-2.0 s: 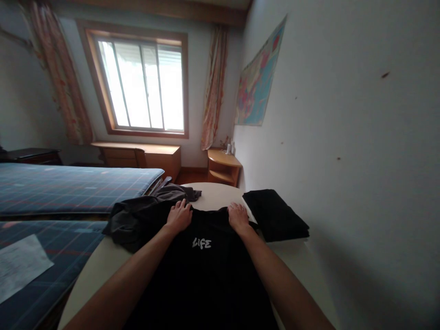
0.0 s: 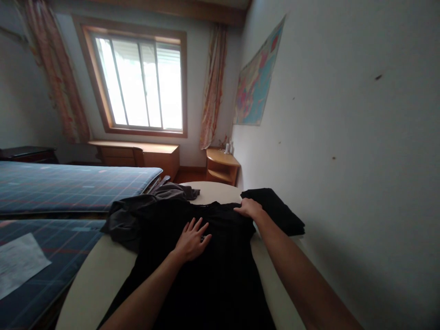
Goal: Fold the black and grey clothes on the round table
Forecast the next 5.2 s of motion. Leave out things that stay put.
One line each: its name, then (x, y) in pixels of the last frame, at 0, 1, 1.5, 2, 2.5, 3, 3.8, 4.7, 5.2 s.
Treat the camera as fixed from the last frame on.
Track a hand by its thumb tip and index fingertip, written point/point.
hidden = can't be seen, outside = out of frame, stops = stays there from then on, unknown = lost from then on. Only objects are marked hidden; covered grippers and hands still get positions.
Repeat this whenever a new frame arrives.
black printed T-shirt: (197, 270) (197, 271) (197, 272) (198, 268) (199, 267) (200, 270) (199, 272) (198, 280) (203, 278)
left hand: (210, 236)/(209, 224) (213, 246)/(215, 228) (215, 247)/(220, 234) (222, 217)/(222, 211) (221, 210)/(221, 203) (235, 224)/(236, 214) (221, 221)/(226, 217) (217, 249)/(216, 231) (198, 248)/(198, 232)

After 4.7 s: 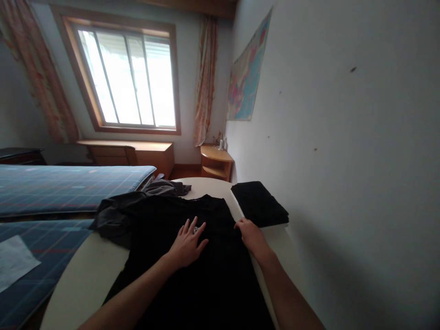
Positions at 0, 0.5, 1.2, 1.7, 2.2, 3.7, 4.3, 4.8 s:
black printed T-shirt: (187, 270) (192, 267) (196, 262) (193, 267) (193, 269) (193, 273) (191, 269) (191, 267)
left hand: (206, 240)/(205, 223) (188, 240)/(188, 225) (183, 229)/(183, 218) (134, 269)/(129, 272) (125, 269)/(131, 267) (185, 270)/(195, 248) outside/(229, 318) outside
right hand: (246, 231)/(234, 230) (221, 248)/(224, 231) (223, 230)/(225, 218) (249, 254)/(252, 256) (254, 243)/(254, 244) outside (244, 250)/(245, 252) (252, 253)/(257, 256)

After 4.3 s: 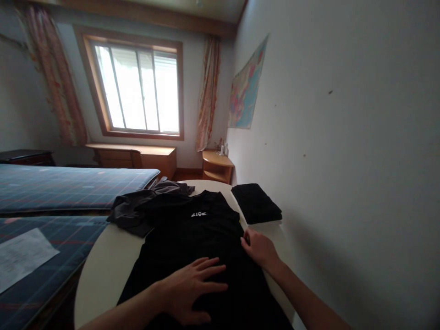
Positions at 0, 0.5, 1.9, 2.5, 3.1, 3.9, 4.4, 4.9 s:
black printed T-shirt: (197, 253) (197, 253) (194, 249) (193, 248) (195, 252) (199, 251) (194, 242) (192, 240)
left hand: (204, 321)/(229, 287) outside (238, 287)/(249, 280) (236, 297)/(252, 282) (241, 299)/(253, 283) (206, 233)/(206, 225) (204, 237)/(205, 224) (204, 236)/(206, 223)
right hand: (242, 240)/(243, 242) (249, 244)/(254, 248) (252, 254)/(252, 252) (250, 259)/(248, 246) (253, 271)/(264, 273) (222, 218)/(225, 213) (207, 200)/(210, 196) (209, 197)/(213, 195)

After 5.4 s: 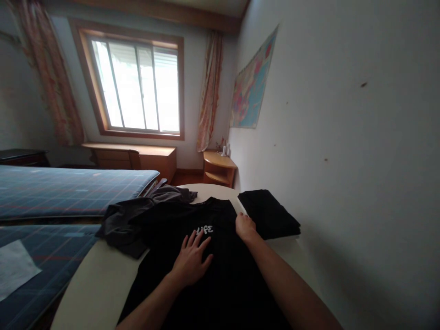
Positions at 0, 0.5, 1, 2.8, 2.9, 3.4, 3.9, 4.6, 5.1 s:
black printed T-shirt: (199, 266) (199, 267) (197, 269) (193, 276) (195, 279) (191, 273) (190, 264) (188, 258) (189, 257)
left hand: (211, 256)/(211, 238) (210, 256)/(210, 238) (204, 252)/(206, 233) (210, 231)/(213, 231) (212, 234)/(213, 231) (218, 240)/(215, 229) (215, 239)/(215, 230) stops
right hand: (243, 221)/(240, 218) (237, 221)/(235, 214) (223, 247)/(222, 235) unknown

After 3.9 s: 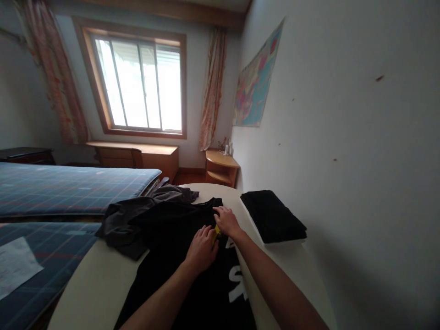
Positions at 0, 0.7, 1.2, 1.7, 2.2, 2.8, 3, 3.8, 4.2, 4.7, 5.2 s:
black printed T-shirt: (190, 267) (189, 260) (190, 259) (193, 258) (203, 257) (208, 268) (212, 274) (211, 277) (208, 274) stops
left hand: (216, 241)/(216, 232) (215, 242)/(216, 233) (215, 242)/(215, 235) (222, 245)/(221, 234) (236, 264)/(237, 242) outside outside (194, 243)/(195, 229) (168, 229)/(165, 220) (163, 225)/(162, 209) (169, 207)/(165, 202)
right hand: (216, 214)/(214, 209) (207, 209)/(206, 203) (218, 204)/(213, 200) (225, 206)/(221, 197) (234, 208)/(231, 201) (232, 231)/(233, 222) (235, 238)/(237, 228) (230, 236)/(233, 230) (226, 236)/(231, 228) stops

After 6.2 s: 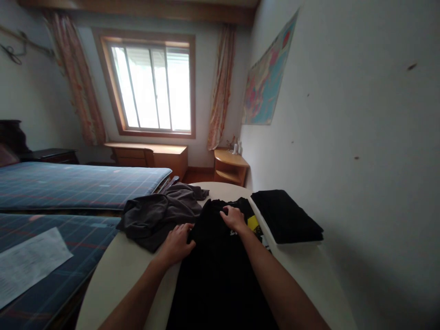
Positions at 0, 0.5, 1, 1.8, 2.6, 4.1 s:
black printed T-shirt: (220, 262) (223, 259) (224, 258) (223, 261) (237, 262) (236, 255)
left hand: (191, 241)/(194, 231) (187, 236)/(191, 232) (190, 231)/(195, 230) (195, 235)/(194, 232) (227, 266)/(231, 243) (228, 270)/(232, 255)
right hand: (221, 212)/(224, 209) (206, 199)/(206, 196) (206, 206)/(209, 202) (196, 217)/(204, 205) (227, 218)/(224, 208) (229, 205)/(225, 203)

